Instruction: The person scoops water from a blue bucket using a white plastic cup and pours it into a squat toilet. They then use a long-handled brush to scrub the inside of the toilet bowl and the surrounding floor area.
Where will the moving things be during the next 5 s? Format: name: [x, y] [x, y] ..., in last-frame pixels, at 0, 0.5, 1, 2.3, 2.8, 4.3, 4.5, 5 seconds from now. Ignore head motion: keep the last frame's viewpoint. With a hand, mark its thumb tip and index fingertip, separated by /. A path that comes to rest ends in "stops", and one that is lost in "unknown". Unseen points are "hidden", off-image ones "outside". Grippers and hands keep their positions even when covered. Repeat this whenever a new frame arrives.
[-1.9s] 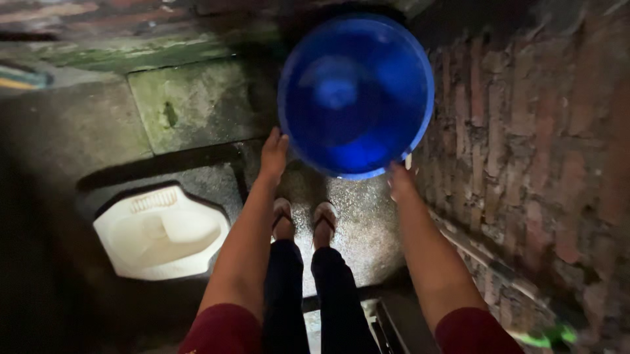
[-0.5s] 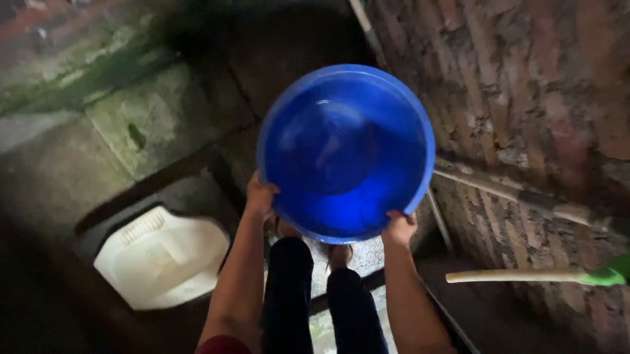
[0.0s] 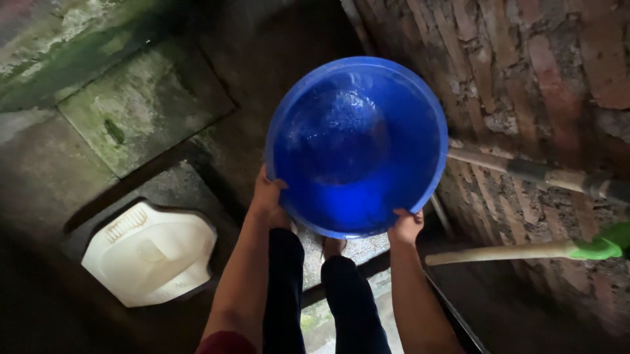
blue plastic bucket: [356, 148] [358, 161] stops
left hand: [284, 184]/[280, 162] [288, 183]/[254, 166] [440, 233]/[410, 196] [438, 226]/[410, 193] [363, 213]/[354, 186] unknown
right hand: [396, 212]/[407, 196] [433, 212]/[435, 212] [455, 218]/[456, 207] [495, 225]/[519, 203] [564, 228]/[559, 241] unknown

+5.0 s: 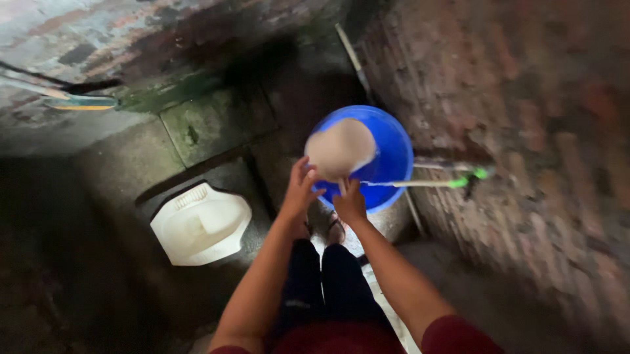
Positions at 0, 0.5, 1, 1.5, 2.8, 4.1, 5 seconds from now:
white plastic cup with handle: [341, 149] [345, 170] [345, 163] [341, 131] [239, 163] [328, 142] [339, 172]
left hand: [313, 172]/[304, 157] [309, 156]/[313, 153] [310, 156]/[314, 148] [291, 154]/[295, 144] [189, 248]/[183, 234] [237, 197]/[261, 173] [298, 182]/[301, 176]
right hand: [336, 192]/[347, 177] [339, 177]/[339, 184] [327, 167]/[330, 170] [349, 163]/[345, 154] [233, 141]/[236, 139] [331, 166]/[330, 165] [355, 185]/[353, 180]

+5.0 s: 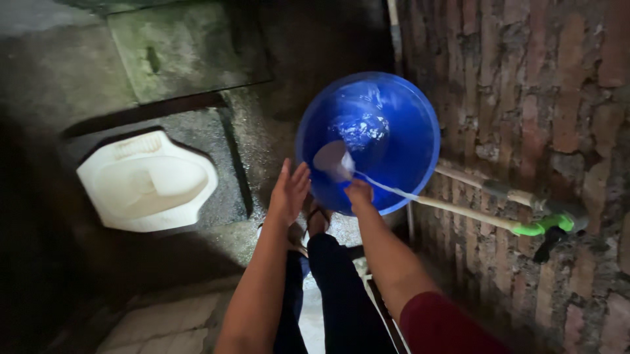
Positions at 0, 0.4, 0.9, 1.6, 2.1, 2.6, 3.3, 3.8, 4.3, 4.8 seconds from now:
white plastic cup with handle: [335, 161] [318, 156] [308, 183] [308, 183] [308, 183] [308, 183] [308, 183] [308, 183] [308, 183] hidden
long-handled scrub brush: outside outside outside outside hidden hidden [7, 177] [155, 247] [159, 257] [145, 261]
left hand: [283, 169]/[288, 160] [209, 186]/[229, 163] outside unknown
right hand: [350, 181]/[349, 174] [309, 164]/[309, 173] outside unknown

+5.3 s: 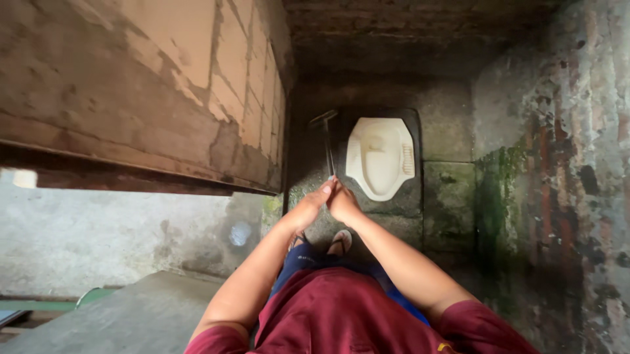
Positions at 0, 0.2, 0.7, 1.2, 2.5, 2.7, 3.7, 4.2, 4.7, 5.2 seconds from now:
long-handled scrub brush: [330, 157] [322, 146] [317, 116] [306, 160] [305, 142] [312, 126] [309, 125] [310, 150] [320, 115] [340, 130]
left hand: [328, 187]/[335, 181] [322, 177]/[325, 169] [308, 138]/[321, 148] [285, 175]/[309, 185] [286, 167]/[309, 177] [294, 152]/[315, 160] [300, 155]/[315, 165] [301, 193]/[311, 194] [307, 167]/[314, 160] [323, 174]/[332, 165]
right hand: [328, 185]/[328, 182] [318, 176]/[322, 172] [314, 139]/[312, 144] [312, 191]/[316, 180] [311, 177]/[307, 177] [312, 161]/[307, 165] [309, 153]/[307, 158] [314, 186]/[314, 191] [320, 143]/[320, 148] [337, 162]/[335, 162]

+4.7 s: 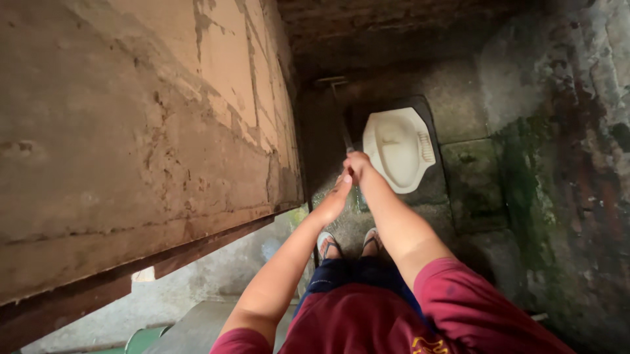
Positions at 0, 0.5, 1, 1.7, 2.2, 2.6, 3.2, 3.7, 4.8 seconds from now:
long-handled scrub brush: [344, 123] [366, 135] [394, 125] [409, 121] [419, 121] [426, 105] [432, 104] [446, 101] [472, 65]
left hand: [348, 179]/[349, 170] [368, 184]/[370, 172] [414, 164]/[409, 153] [429, 153]/[430, 149] [443, 157]/[442, 149] [450, 143]/[440, 137] [448, 142]/[444, 136] [454, 143]/[448, 135] [459, 95]/[458, 91]
right hand: [346, 150]/[347, 156] [366, 166]/[365, 167] [396, 153]/[394, 155] [410, 150]/[409, 150] [418, 150]/[420, 153] [418, 134]/[421, 137] [418, 128]/[418, 129] [431, 127]/[429, 130] [458, 89]/[450, 94]

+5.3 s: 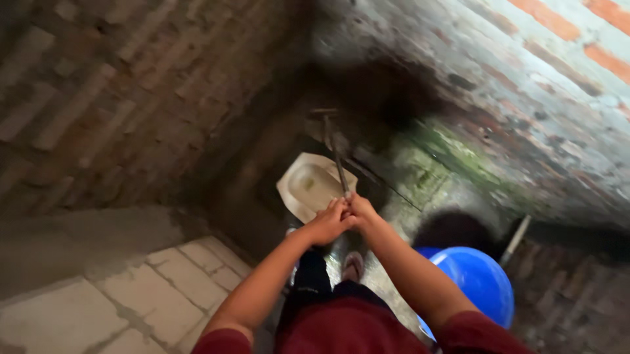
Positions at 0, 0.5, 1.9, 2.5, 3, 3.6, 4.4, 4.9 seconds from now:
long-handled scrub brush: [338, 162] [351, 181] [344, 176] [332, 120] [350, 161] [360, 149] [349, 178] [375, 148]
left hand: [354, 218]/[347, 202] [371, 248]/[362, 233] [358, 236]/[347, 210] [336, 163]/[331, 153] [357, 216]/[359, 204] [354, 203]/[349, 192] [328, 224]/[338, 210] [362, 191]/[366, 179]
right hand: [350, 188]/[341, 198] [358, 219]/[356, 215] [342, 202]/[334, 206] [331, 145]/[328, 148] [351, 196]/[351, 199] [351, 180]/[347, 182] [336, 205]/[334, 207] [361, 173]/[359, 176]

